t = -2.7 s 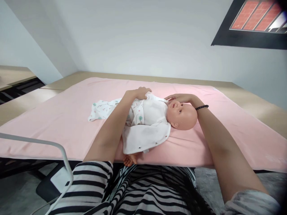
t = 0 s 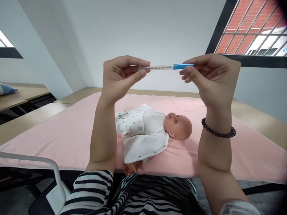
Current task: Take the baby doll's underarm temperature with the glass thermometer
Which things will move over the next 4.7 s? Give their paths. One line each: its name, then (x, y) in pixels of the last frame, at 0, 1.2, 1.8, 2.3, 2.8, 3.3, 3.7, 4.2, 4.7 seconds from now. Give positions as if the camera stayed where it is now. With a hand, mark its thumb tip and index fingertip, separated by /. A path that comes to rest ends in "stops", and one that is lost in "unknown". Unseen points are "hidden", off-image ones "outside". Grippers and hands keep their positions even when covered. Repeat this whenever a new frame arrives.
glass thermometer with blue end: (165, 67) (166, 69) (145, 63) (165, 80) (165, 75) (164, 76) stops
left hand: (147, 73)/(148, 67) (148, 69)/(146, 66) (163, 74)/(164, 74) (157, 85)/(158, 84) (154, 76)/(155, 74) (153, 77)/(155, 75) (151, 80)/(153, 79) (148, 82)/(148, 80) (149, 83)/(150, 82)
right hand: (184, 69)/(185, 65) (180, 73)/(182, 71) (162, 77)/(160, 83) (177, 77)/(178, 77) (179, 74)/(180, 78) (177, 76)/(178, 79) (176, 78)/(177, 81) (177, 78)/(175, 76) (179, 77)/(176, 77)

